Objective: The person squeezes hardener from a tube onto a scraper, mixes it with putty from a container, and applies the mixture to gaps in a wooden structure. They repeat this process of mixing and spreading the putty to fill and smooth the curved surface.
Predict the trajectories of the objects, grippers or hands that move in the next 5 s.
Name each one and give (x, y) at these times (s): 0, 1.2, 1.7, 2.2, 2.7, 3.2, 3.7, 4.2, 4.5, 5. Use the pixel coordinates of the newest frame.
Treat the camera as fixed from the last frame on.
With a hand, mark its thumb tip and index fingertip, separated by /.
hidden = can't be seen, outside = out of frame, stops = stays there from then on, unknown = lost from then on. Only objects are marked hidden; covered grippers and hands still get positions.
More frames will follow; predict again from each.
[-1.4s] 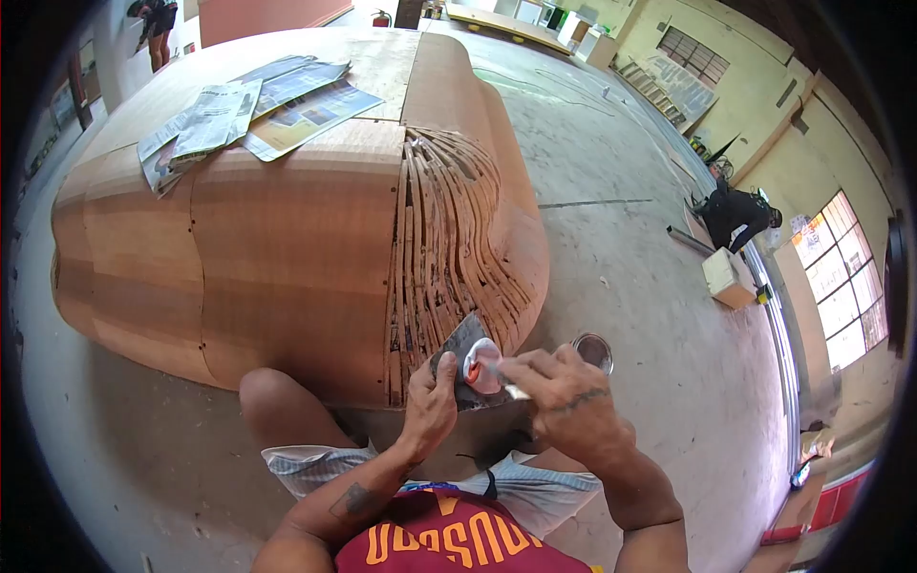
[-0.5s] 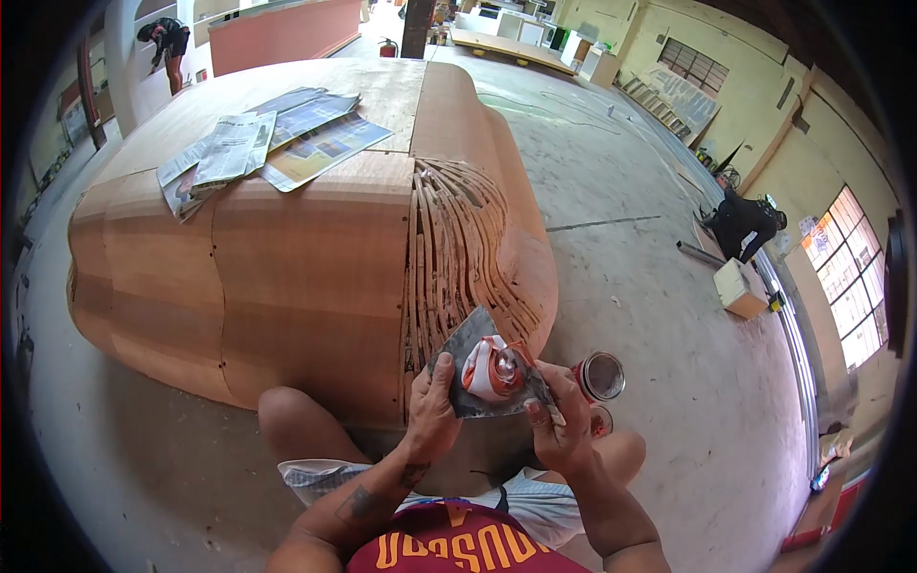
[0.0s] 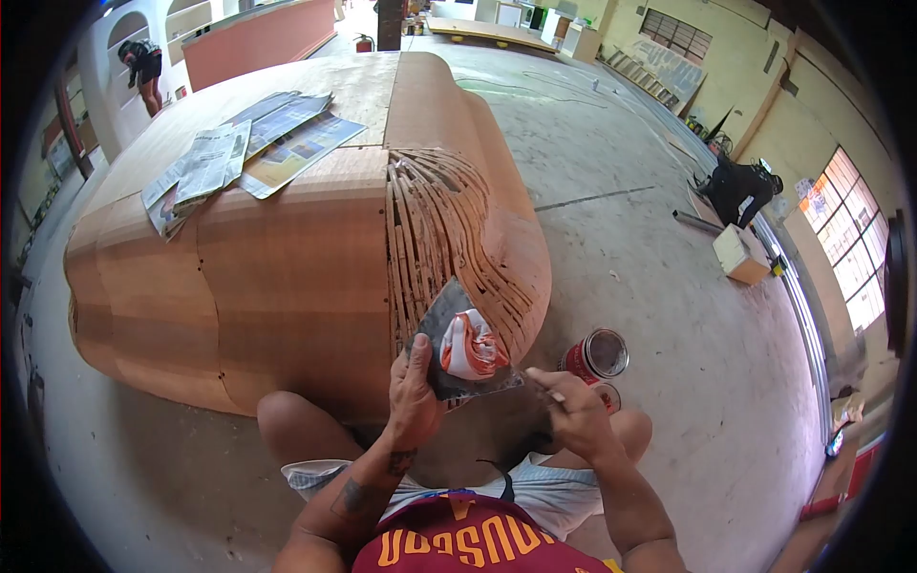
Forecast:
wide metal scraper blade: (458, 347) (498, 357) (495, 381) (479, 364) (456, 339) (487, 367) (467, 361) (449, 339) stops
metal scraper with pale handle: (542, 387) (533, 404) (541, 374) (530, 380) (556, 372) (544, 372) (512, 374) (560, 354) (480, 378) (468, 366)
left hand: (421, 338)/(448, 330) (477, 366)/(484, 370) (489, 393)/(489, 387) (438, 347)/(468, 344) (418, 328)/(444, 321) (475, 379)/(477, 383) (428, 344)/(462, 340) (413, 333)/(441, 327) (431, 340)/(458, 341) (430, 344)/(457, 346)
right hand: (546, 397)/(541, 371) (543, 400)/(534, 381) (547, 361)/(535, 343) (530, 393)/(531, 365) (560, 393)/(559, 372) (541, 368)/(531, 343) (514, 389)/(516, 360) (564, 370)/(558, 335) (508, 400)/(487, 371) (496, 388)/(476, 355)

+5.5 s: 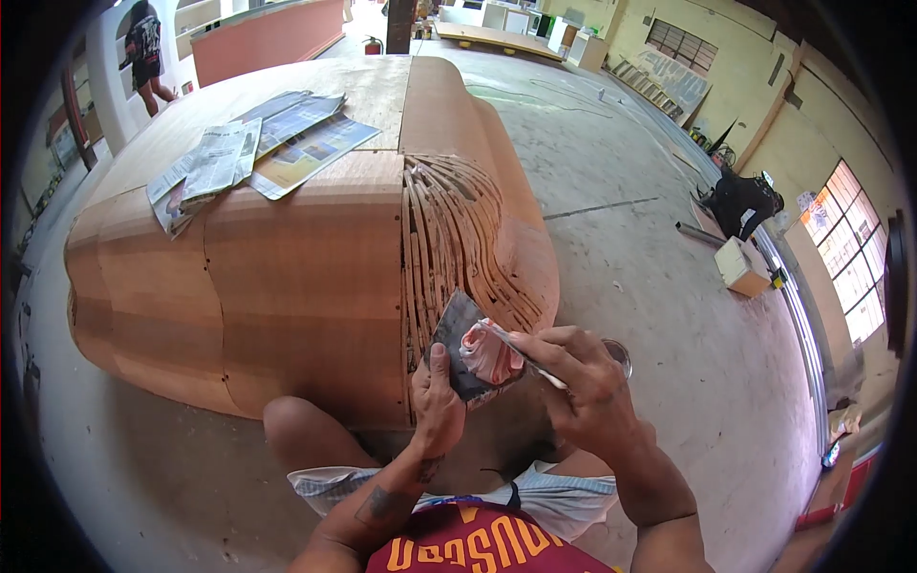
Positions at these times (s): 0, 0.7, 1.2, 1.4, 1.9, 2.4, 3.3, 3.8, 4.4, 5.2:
wide metal scraper blade: (467, 351) (459, 350) (468, 341) (480, 353) (484, 371) (460, 347) (506, 393) (481, 349) (462, 349) (450, 347)
metal scraper with pale handle: (524, 358) (525, 382) (535, 394) (532, 389) (554, 361) (527, 395) (593, 363) (560, 393) (494, 373) (526, 354)
left hand: (435, 346)/(467, 341) (417, 343)/(448, 332) (442, 340)/(467, 338) (464, 359)/(482, 360) (437, 358)/(472, 359) (417, 339)/(450, 330) (470, 387)/(489, 390) (443, 344)/(475, 339) (439, 351)/(468, 358) (412, 343)/(446, 328)
right hand: (543, 377)/(528, 334) (529, 392)/(522, 363) (548, 393)/(538, 371) (534, 387)/(522, 367) (566, 374)/(566, 353) (534, 404)/(531, 376) (588, 382)/(581, 365) (567, 404)/(564, 372) (516, 393)/(496, 364) (532, 375)/(537, 338)

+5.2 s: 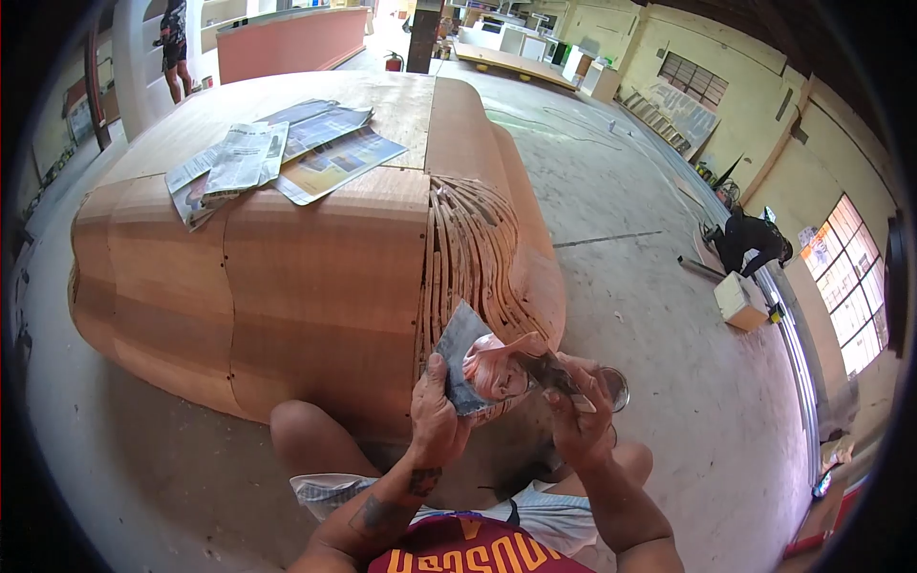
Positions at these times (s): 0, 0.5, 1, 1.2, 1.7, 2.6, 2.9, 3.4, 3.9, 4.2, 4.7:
wide metal scraper blade: (470, 362) (465, 358) (493, 366) (513, 376) (513, 393) (498, 361) (513, 378) (515, 391) (500, 426) (496, 400) (466, 423)
metal scraper with pale handle: (546, 371) (564, 382) (551, 413) (557, 405) (576, 398) (573, 425) (566, 432) (562, 415) (587, 394) (521, 420) (513, 438)
left hand: (434, 356)/(466, 345) (423, 350)/(454, 342) (470, 372)/(487, 373) (502, 394)/(503, 396) (472, 378)/(502, 376) (468, 358)/(491, 350) (492, 379)/(505, 361) (507, 411)/(511, 386) (473, 416)/(482, 409) (465, 388)/(489, 386) (440, 409)/(458, 404)
right hand: (549, 390)/(557, 356) (571, 392)/(569, 371) (557, 414)/(551, 396) (558, 402)/(553, 381) (586, 409)/(588, 392) (584, 430)/(575, 417) (573, 430)/(565, 411) (567, 409)/(555, 393) (590, 402)/(589, 383) (530, 447)/(530, 417) (503, 466)/(518, 431)

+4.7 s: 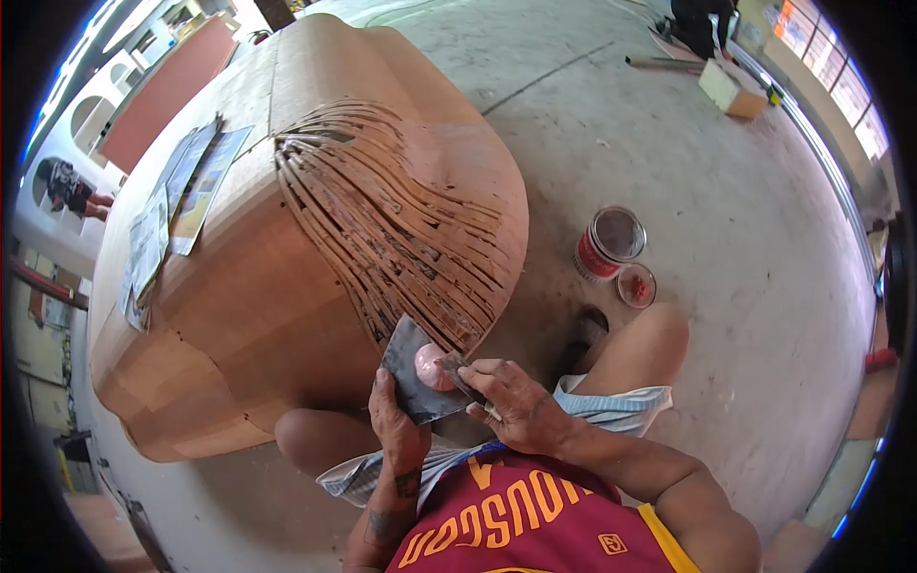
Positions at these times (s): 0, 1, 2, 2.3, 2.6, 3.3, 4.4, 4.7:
wide metal scraper blade: (418, 372) (382, 326) (402, 344) (433, 348) (450, 391) (291, 327) (217, 274) (213, 276)
metal scraper with pale handle: (464, 378) (503, 369) (482, 371) (496, 356) (494, 334) (525, 246) (271, 148) (281, 152)
left hand: (379, 372)/(403, 354) (340, 341)/(361, 320) (375, 368)/(396, 351) (426, 375)/(432, 360) (457, 403)/(461, 401) (249, 341)/(272, 327) (191, 302)/(205, 285) (188, 304)/(202, 286)
right hand: (470, 413)/(463, 371) (522, 376)/(511, 345) (490, 374)/(481, 343) (500, 365)/(491, 338) (508, 335)/(496, 309) (551, 242)/(531, 219) (290, 150)/(269, 149) (301, 160)/(282, 157)

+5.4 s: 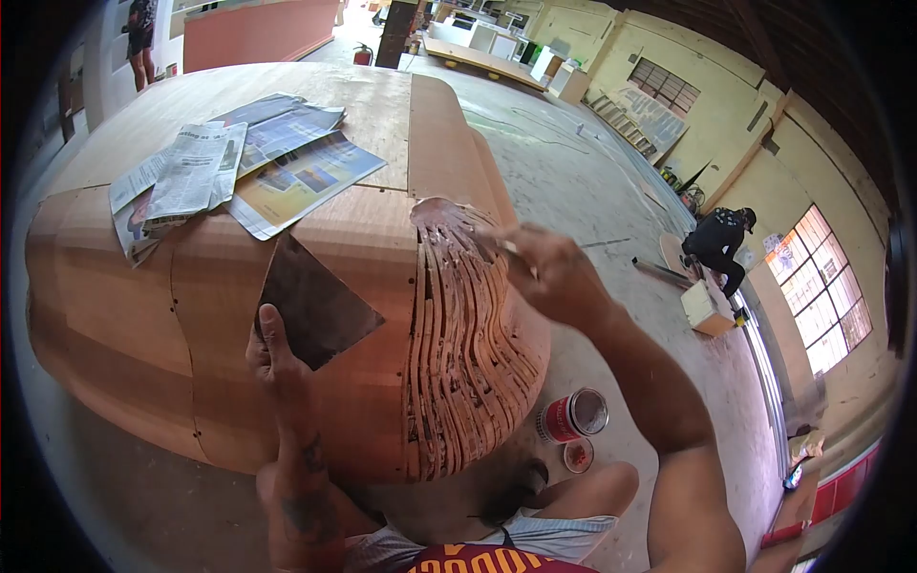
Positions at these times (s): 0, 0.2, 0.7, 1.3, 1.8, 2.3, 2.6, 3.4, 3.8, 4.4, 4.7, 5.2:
wide metal scraper blade: (315, 305) (310, 299) (301, 291) (304, 297) (300, 292) (301, 290) (304, 291) (332, 306) (326, 318) (346, 324) (328, 315) (319, 306)
metal scraper with pale handle: (502, 246) (450, 192) (422, 202) (446, 256) (438, 201) (425, 198) (420, 209) (358, 307) (370, 329) (497, 330) (456, 178) (441, 195)
left hand: (264, 311)/(290, 301) (264, 305)/(293, 302) (253, 298)/(285, 300) (257, 304)/(286, 317) (257, 297)/(288, 301) (257, 292)/(287, 294) (258, 297)/(288, 309) (286, 299)/(323, 285) (286, 311)/(323, 296) (285, 322)/(322, 309) (271, 317)/(307, 306) (267, 308)/(291, 296)
right hand: (510, 261)/(480, 234) (466, 199)/(455, 183) (429, 212)/(425, 202) (478, 260)/(449, 253) (465, 212)/(439, 196) (450, 206)/(423, 194) (445, 222)/(413, 212) (400, 334)/(359, 314) (416, 364)/(360, 343) (515, 358)/(502, 316) (489, 188)/(453, 174) (456, 182)/(437, 187)

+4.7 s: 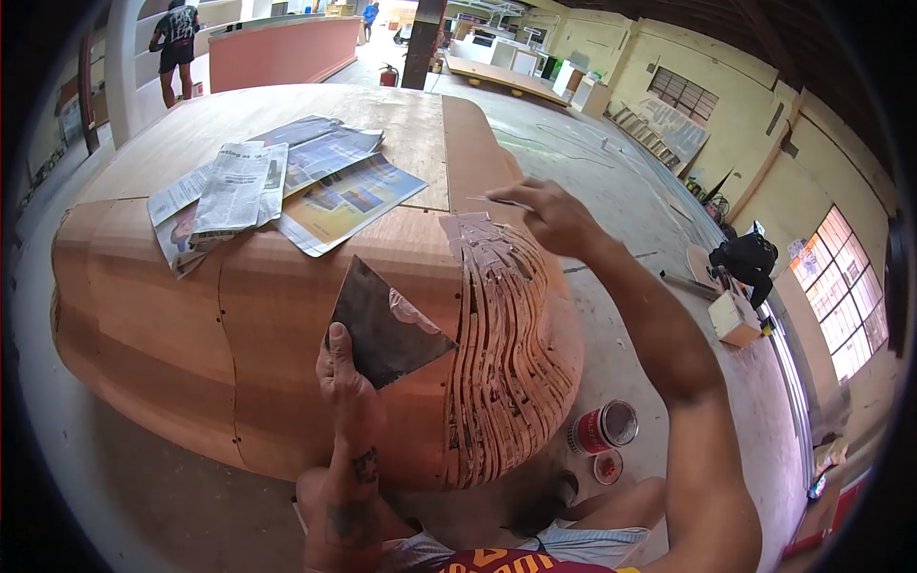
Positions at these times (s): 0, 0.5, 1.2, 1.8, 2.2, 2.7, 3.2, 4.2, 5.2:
wide metal scraper blade: (384, 327) (373, 319) (377, 322) (393, 328) (381, 327) (460, 364) (409, 330) (384, 325) (370, 323)
metal scraper with pale handle: (499, 201) (482, 216) (519, 235) (476, 351) (511, 375) (513, 369) (474, 237) (453, 243) (447, 213)
left hand: (330, 328)/(363, 318) (323, 319)/(345, 309) (326, 323)/(357, 318) (341, 326)/(371, 311) (336, 331)/(365, 320) (443, 369)/(448, 360) (377, 333)/(392, 345) (334, 319)/(369, 315) (317, 324)/(343, 311)
right hand: (528, 210)/(495, 196) (496, 203)/(477, 208) (541, 232)/(524, 232) (485, 372)/(468, 333) (527, 384)/(510, 355) (526, 375)/(510, 355) (500, 250)/(480, 226) (473, 257)/(449, 230) (468, 224)/(455, 213)

